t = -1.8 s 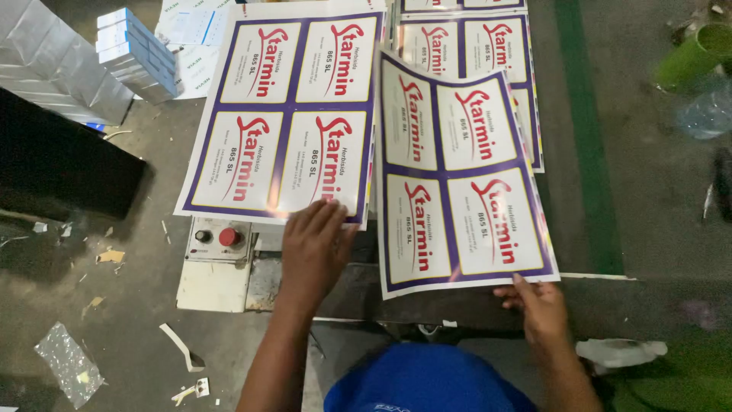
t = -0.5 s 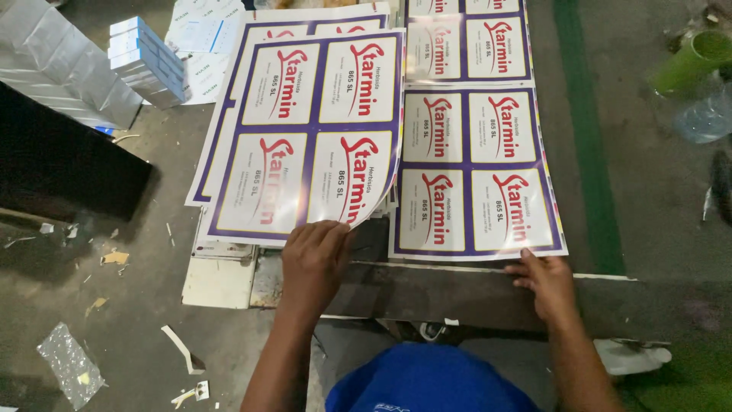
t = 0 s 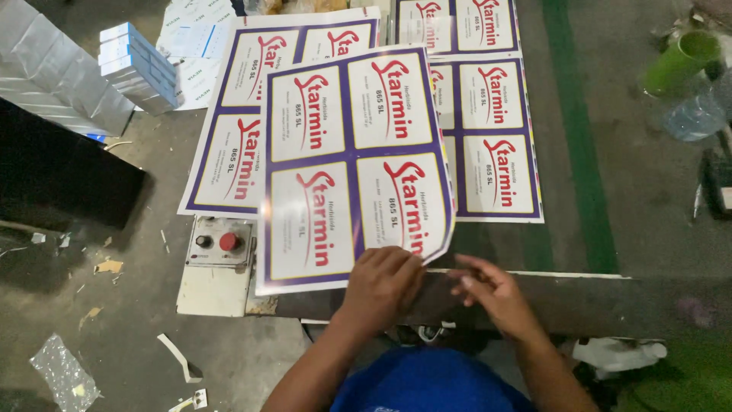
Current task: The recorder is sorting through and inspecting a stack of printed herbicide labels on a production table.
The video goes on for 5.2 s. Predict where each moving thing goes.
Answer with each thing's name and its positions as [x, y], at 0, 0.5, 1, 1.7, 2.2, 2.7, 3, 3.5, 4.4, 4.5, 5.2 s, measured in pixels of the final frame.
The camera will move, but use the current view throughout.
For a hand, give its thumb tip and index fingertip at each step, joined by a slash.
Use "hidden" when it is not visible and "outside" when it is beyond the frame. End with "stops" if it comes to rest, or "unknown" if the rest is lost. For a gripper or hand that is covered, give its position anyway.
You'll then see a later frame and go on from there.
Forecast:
Starmin label sheet: [352, 158] [417, 177] [473, 200] [461, 183] outside stops
Starmin label sheet: [249, 109] [249, 109] [249, 109] [289, 117] [346, 117] [428, 137] [459, 170] [481, 186] [459, 177] [458, 168] [451, 79]
Starmin label sheet: hidden hidden hidden hidden [314, 97] [314, 97] [314, 97] [314, 97] [280, 132] [278, 133] [354, 169]
left hand: [420, 271]/[416, 260] [406, 266]/[395, 248] [329, 241]/[318, 220] [320, 222]/[316, 215] [395, 245]/[390, 240] [468, 280]/[465, 264] [483, 307]/[482, 292] [379, 234]/[376, 223] [318, 221]/[314, 213] [314, 217]/[309, 209] [425, 289]/[422, 272]
right hand: [466, 280]/[459, 259] [503, 274]/[500, 262] [549, 297]/[545, 293] [523, 268]/[523, 263] [496, 266]/[489, 253] [464, 272]/[453, 269] [488, 293]/[485, 287] [532, 286]/[525, 280] [537, 248]/[533, 246] [535, 235]/[529, 233] [442, 274]/[433, 262]

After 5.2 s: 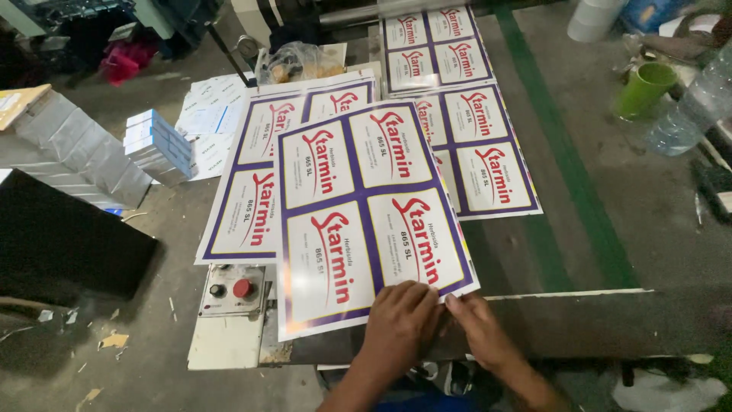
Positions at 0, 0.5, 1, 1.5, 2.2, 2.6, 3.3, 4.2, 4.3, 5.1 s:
Starmin label sheet: [364, 197] [453, 215] [475, 241] [470, 206] [434, 72] stops
Starmin label sheet: [258, 160] [258, 160] [305, 173] [318, 184] [389, 212] [446, 225] [477, 247] [427, 99] stops
Starmin label sheet: hidden hidden hidden [262, 172] [262, 172] [262, 172] [302, 172] [335, 206] [357, 214] [466, 239]
left hand: [439, 312]/[435, 295] [353, 273]/[340, 253] [321, 264]/[318, 259] [343, 279]/[339, 271] [456, 337]/[450, 319] [386, 296]/[382, 284] [325, 254]/[323, 249] [388, 306]/[385, 294] [421, 322]/[421, 306] [346, 271]/[331, 249]
right hand: [455, 303]/[444, 293] [546, 308]/[540, 305] [568, 332]/[564, 328] [540, 282]/[537, 281] [465, 313]/[455, 307] [531, 322]/[525, 316] [563, 340]/[561, 335] [517, 309]/[509, 297] [479, 318]/[472, 302] [562, 324]/[557, 320]

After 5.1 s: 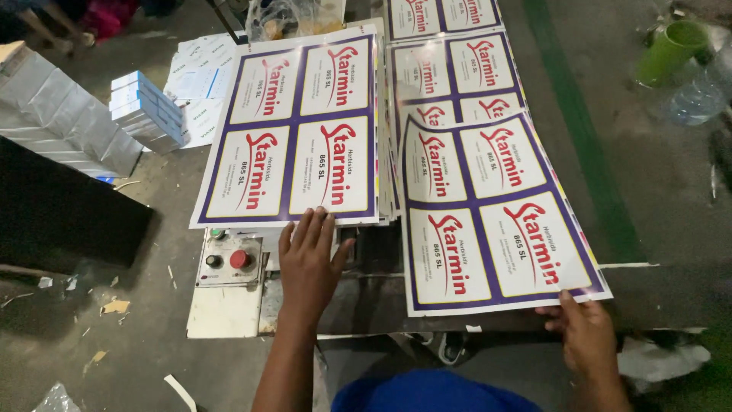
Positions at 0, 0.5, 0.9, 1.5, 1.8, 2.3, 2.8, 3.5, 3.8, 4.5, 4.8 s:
Starmin label sheet: [475, 205] [478, 212] [467, 192] [449, 71] stops
Starmin label sheet: [295, 120] [299, 129] [306, 143] [348, 176] [374, 184] [442, 190] [489, 211] [469, 188] outside stops
Starmin label sheet: hidden hidden [245, 138] [245, 138] [245, 138] [245, 138] [302, 135] [311, 168] [312, 175] [393, 201] [439, 203]
left hand: [347, 239]/[330, 216] [326, 219]/[322, 213] [347, 242]/[342, 234] [425, 288]/[422, 277] [460, 311]/[457, 290] [366, 249]/[357, 230] [330, 236]/[323, 223] [347, 254]/[342, 246] [358, 269]/[353, 257] [436, 306]/[427, 276] [339, 241]/[324, 221]
right hand: [564, 292]/[559, 288] [569, 307]/[566, 302] [549, 277]/[548, 271] [500, 287]/[493, 272] [469, 289]/[462, 285] [539, 292]/[531, 286] [577, 312]/[572, 305] [542, 268]/[540, 264] [539, 267]/[538, 254] [493, 281]/[485, 279] [539, 295]/[530, 291]

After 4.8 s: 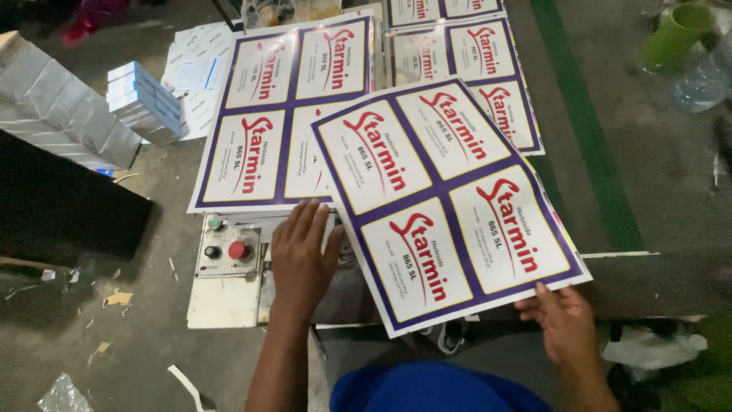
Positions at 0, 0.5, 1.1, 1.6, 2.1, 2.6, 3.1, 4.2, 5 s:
Starmin label sheet: [441, 189] [495, 205] [471, 174] [475, 100] stops
Starmin label sheet: [288, 106] [288, 106] [296, 113] [327, 124] [399, 144] [470, 183] [481, 194] [435, 1] [435, 1]
Starmin label sheet: hidden hidden hidden [284, 111] [284, 111] [284, 111] [290, 106] [350, 120] [475, 185]
left hand: [340, 229]/[325, 210] [315, 220]/[312, 209] [315, 212]/[311, 206] [391, 247]/[387, 240] [455, 285]/[452, 271] [351, 237]/[329, 204] [315, 208]/[312, 202] [430, 262]/[426, 256] [353, 235]/[323, 201]
right hand: [540, 285]/[531, 281] [579, 303]/[573, 297] [541, 258]/[538, 252] [495, 262]/[487, 250] [474, 261]/[469, 259] [553, 281]/[548, 278] [561, 297]/[558, 292] [489, 260]/[482, 245] [553, 282]/[550, 280]

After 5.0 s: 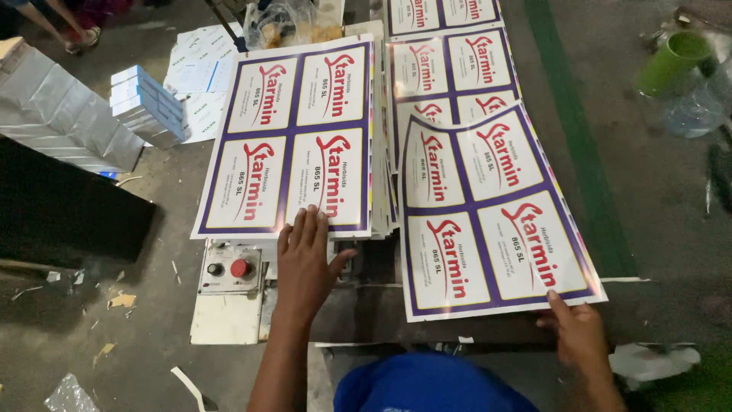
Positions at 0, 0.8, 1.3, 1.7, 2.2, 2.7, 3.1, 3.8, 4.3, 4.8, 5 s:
Starmin label sheet: [472, 207] [458, 196] [436, 76] [436, 76] [436, 76] [436, 76] [436, 76] [436, 76] [436, 76] hidden hidden
Starmin label sheet: [291, 129] [300, 140] [314, 157] [367, 179] [440, 198] [480, 212] [460, 201] [439, 82] stops
Starmin label sheet: hidden [227, 136] [227, 136] [227, 136] [227, 136] [295, 132] [297, 142] [301, 164] [372, 184] [465, 207] [474, 211]
left hand: [351, 249]/[320, 215] [337, 237]/[332, 230] [357, 255]/[352, 251] [450, 300]/[442, 285] [356, 245]/[346, 226] [325, 231]/[320, 220] [346, 242]/[341, 236] [382, 267]/[378, 259] [455, 308]/[449, 280] [350, 243]/[323, 212] [336, 237]/[327, 219]
right hand: [552, 294]/[549, 291] [535, 290]/[531, 289] [534, 267]/[524, 263] [463, 286]/[450, 276] [531, 291]/[525, 284] [567, 313]/[563, 309] [551, 301]/[548, 296] [531, 273]/[525, 265] [478, 272]/[473, 263] [555, 298]/[552, 292] [563, 306]/[559, 302]

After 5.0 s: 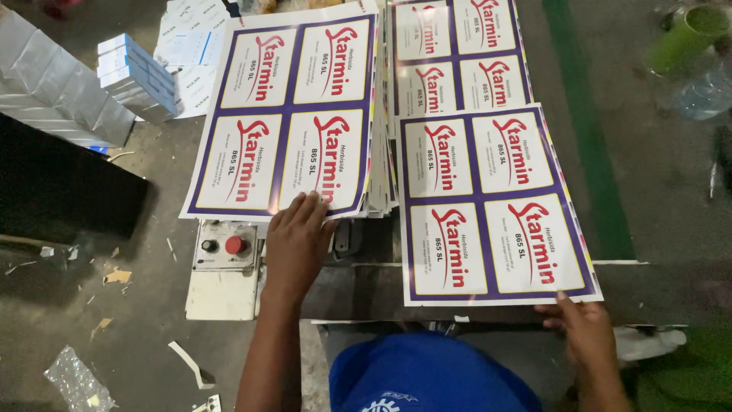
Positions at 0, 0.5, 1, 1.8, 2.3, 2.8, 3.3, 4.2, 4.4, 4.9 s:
Starmin label sheet: [480, 198] [468, 193] [434, 26] [434, 26] [434, 26] [434, 26] [434, 26] [434, 26] hidden hidden
Starmin label sheet: [287, 110] [289, 114] [301, 143] [430, 185] [482, 206] [469, 203] [462, 162] [458, 88] stops
Starmin label sheet: hidden hidden [215, 108] [215, 108] [286, 109] [294, 126] [301, 138] [427, 172] [458, 192] [481, 198]
Starmin label sheet: hidden hidden hidden hidden hidden [212, 120] [212, 120] [212, 120] [212, 120] [285, 108]
left hand: [334, 221]/[325, 203] [329, 210]/[321, 206] [369, 239]/[365, 233] [377, 239]/[372, 223] [332, 222]/[324, 203] [343, 226]/[338, 219] [354, 233]/[350, 227] [393, 249]/[385, 228] [344, 233]/[323, 205] [314, 209]/[310, 201]
right hand: [560, 293]/[557, 289] [544, 285]/[542, 280] [548, 263]/[543, 254] [518, 269]/[518, 256] [562, 295]/[566, 281] [545, 292]/[552, 287] [542, 245]/[540, 247] [511, 269]/[502, 263] [536, 280]/[528, 278] [567, 296]/[560, 292]

